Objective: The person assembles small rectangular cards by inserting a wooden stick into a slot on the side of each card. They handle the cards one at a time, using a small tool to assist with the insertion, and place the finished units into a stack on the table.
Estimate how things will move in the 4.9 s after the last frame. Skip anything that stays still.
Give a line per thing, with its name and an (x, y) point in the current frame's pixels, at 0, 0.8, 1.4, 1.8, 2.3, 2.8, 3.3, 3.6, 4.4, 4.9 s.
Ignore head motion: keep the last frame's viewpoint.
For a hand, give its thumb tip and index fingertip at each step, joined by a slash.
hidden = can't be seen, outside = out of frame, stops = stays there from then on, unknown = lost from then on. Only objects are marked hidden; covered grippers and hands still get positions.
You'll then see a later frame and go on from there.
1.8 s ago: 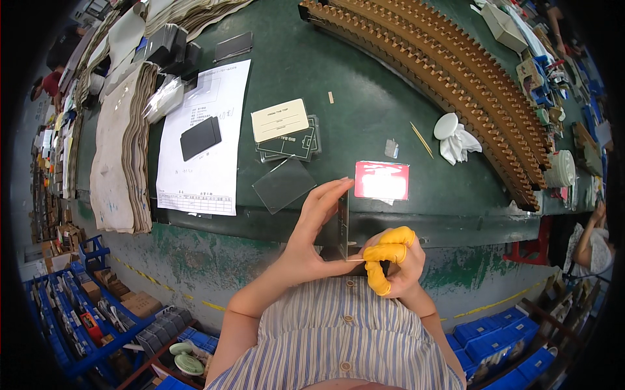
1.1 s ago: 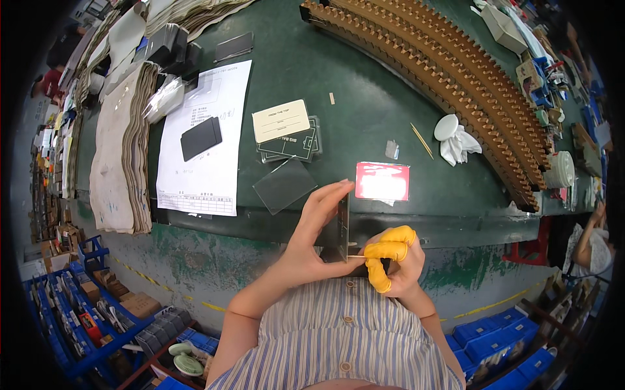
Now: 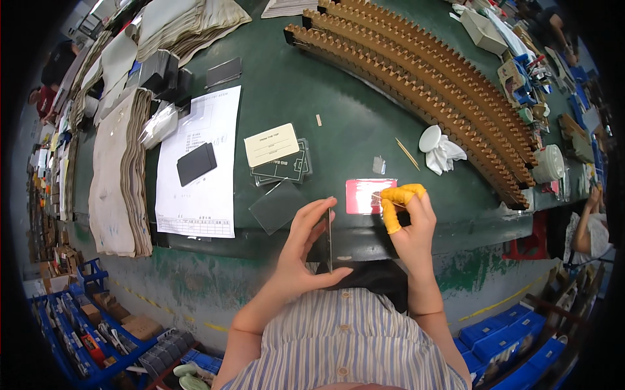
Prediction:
green and cream printed card: (329, 239) (310, 235) (323, 234) (327, 236) (332, 238) (332, 239) hidden hidden (332, 239) (332, 239)
wooden toothpick: (378, 196) (369, 197) (381, 216) (350, 260) (345, 263) stops
left hand: (349, 275)/(330, 199) (249, 241)/(337, 199) (339, 273)/(326, 193) unknown
right hand: (384, 204)/(389, 197) (380, 204)/(383, 196) (389, 221)/(394, 214) (362, 261)/(364, 250) (356, 264)/(357, 253) stops

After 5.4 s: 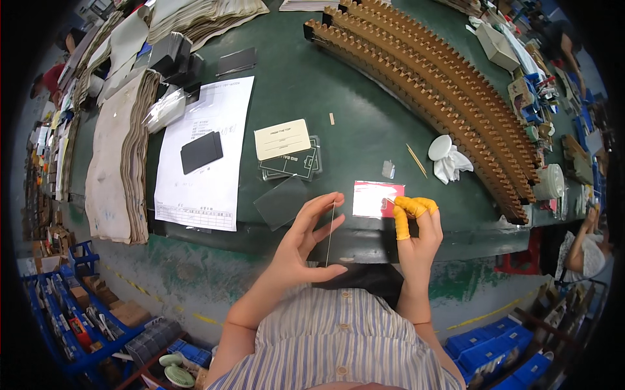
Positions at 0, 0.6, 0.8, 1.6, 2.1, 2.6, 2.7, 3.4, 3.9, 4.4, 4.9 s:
green and cream printed card: (330, 235) (323, 233) (324, 234) (323, 240) (333, 247) (352, 245) (356, 250) (404, 282) (409, 278) (404, 295) (381, 280)
wooden toothpick: (391, 201) (393, 198) (398, 206) (377, 201) (391, 197) (396, 202) stops
left hand: (345, 272)/(337, 195) (324, 270)/(332, 192) (328, 269)/(332, 192) (324, 275)/(332, 197) (341, 288)/(346, 203) (360, 301)/(326, 187) (360, 299)/(335, 192) (375, 236)/(373, 228) (375, 244)/(372, 242) (372, 246)/(373, 255) (371, 245)/(370, 236)
right hand: (395, 211)/(401, 203) (398, 207)/(408, 195) (409, 215)/(417, 202) (381, 216)/(383, 200) (396, 226)/(399, 208) (338, 283)/(374, 194) (341, 288)/(377, 192) (390, 247)/(361, 273) (389, 266)/(357, 285) (406, 252)/(363, 278) (390, 257)/(348, 283)

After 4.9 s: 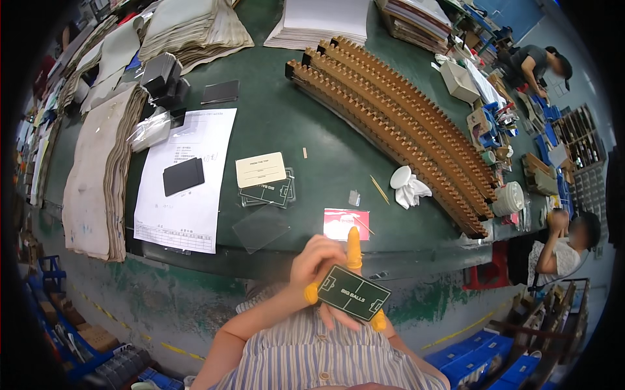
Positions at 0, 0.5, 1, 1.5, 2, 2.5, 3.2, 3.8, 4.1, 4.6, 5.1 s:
green and cream printed card: (353, 294) (338, 305) (335, 278) (320, 275) (295, 258) (298, 259) (302, 267) (327, 251) (340, 247) (329, 242) (328, 245)
rolled yellow finger cot: hidden hidden hidden hidden hidden hidden hidden hidden (427, 221) (381, 202) (381, 202)
left hand: (341, 265)/(341, 257) (336, 265)/(336, 260) (314, 288)/(307, 223) (323, 314)/(330, 240) (308, 293)/(299, 221) (308, 295)/(303, 225) (307, 301)/(308, 232) (346, 279)/(322, 212) (362, 276)/(330, 206) (353, 268)/(321, 199) (345, 268)/(325, 207)
right hand: (360, 274)/(324, 299) (340, 308)/(312, 301) (320, 312)/(357, 228) (313, 301)/(324, 241) (360, 234)/(362, 222) (373, 242)/(369, 232) (427, 224)/(421, 216) (417, 230)/(426, 226) (419, 226)/(424, 222) (444, 219)/(449, 213) (505, 184)/(505, 181)

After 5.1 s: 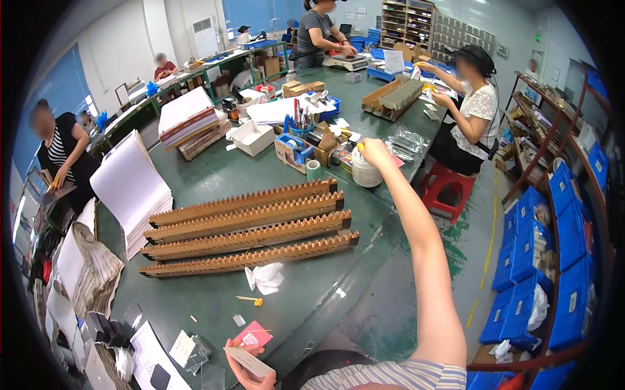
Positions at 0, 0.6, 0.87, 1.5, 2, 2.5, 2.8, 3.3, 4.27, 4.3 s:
green and cream printed card: (249, 362) (247, 362) (243, 363) (242, 358) (242, 359) (245, 360) (247, 361) (246, 360) (269, 364) (271, 365)
left hand: (273, 367)/(228, 341) (270, 367)/(227, 342) (266, 368)/(222, 344) (266, 363)/(219, 339) (237, 358)/(226, 342) (269, 364)/(224, 343) (272, 365)/(227, 342) (274, 363)/(224, 341) outside/(247, 336) outside/(252, 334)
right hand: (363, 151)/(362, 148) (365, 151)/(367, 149) (363, 153)/(364, 150) (364, 151)/(365, 151) (365, 149)/(365, 151) (364, 152)/(368, 148) (364, 148)/(366, 148) (363, 150)/(364, 149) (312, 282)/(314, 268) (304, 295)/(304, 280)

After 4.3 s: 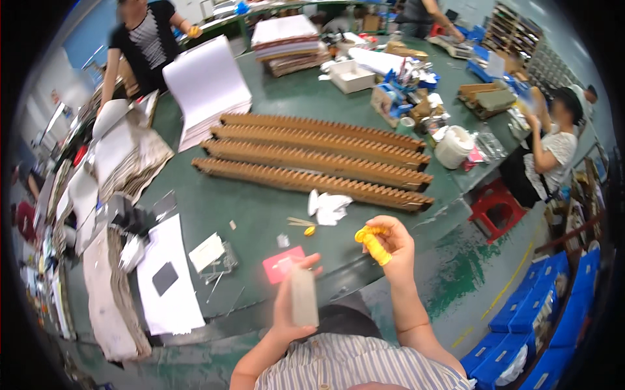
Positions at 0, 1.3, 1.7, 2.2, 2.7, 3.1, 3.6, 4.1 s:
green and cream printed card: (304, 297) (294, 295) (289, 297) (287, 297) (286, 299) (262, 304) (313, 317) (316, 317)
left hand: (313, 331)/(295, 259) (309, 326)/(296, 263) (293, 323)/(297, 267) (288, 324)/(295, 269) (282, 329)/(296, 268) (267, 335)/(281, 271) (330, 340)/(310, 286) (332, 335)/(309, 284)
right hand: (365, 238)/(371, 223) (320, 269)/(306, 264) (320, 276)/(310, 270) (318, 280)/(310, 273) (310, 292)/(306, 283) (317, 280)/(306, 280) (313, 269)/(288, 267) (318, 268)/(290, 267)

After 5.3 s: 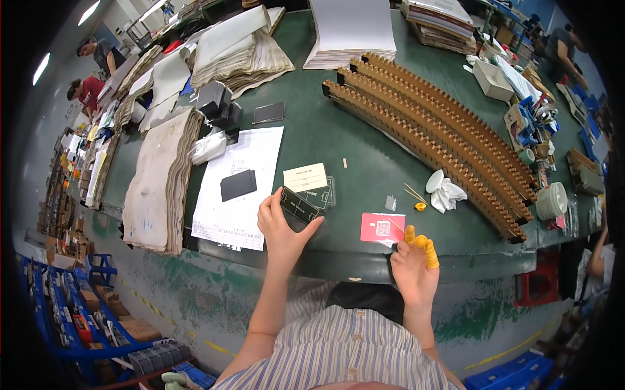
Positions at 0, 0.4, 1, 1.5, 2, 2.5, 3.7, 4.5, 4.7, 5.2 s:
left hand: (318, 220)/(280, 190) (318, 219)/(274, 189) (378, 274)/(379, 254) (384, 284)/(379, 266) (382, 284)/(376, 275) (387, 281)/(390, 267) (386, 286)/(383, 267) (362, 264)/(342, 230) (325, 230)/(272, 196) (309, 227)/(270, 190)
right hand: (431, 244)/(423, 238) (430, 245)/(422, 239) (393, 263)/(377, 256) (386, 264)/(366, 257) (394, 269)/(355, 252) (391, 267)/(356, 250) (391, 272)/(363, 243) (381, 267)/(380, 228) (410, 264)/(432, 224) (440, 207)/(451, 186)

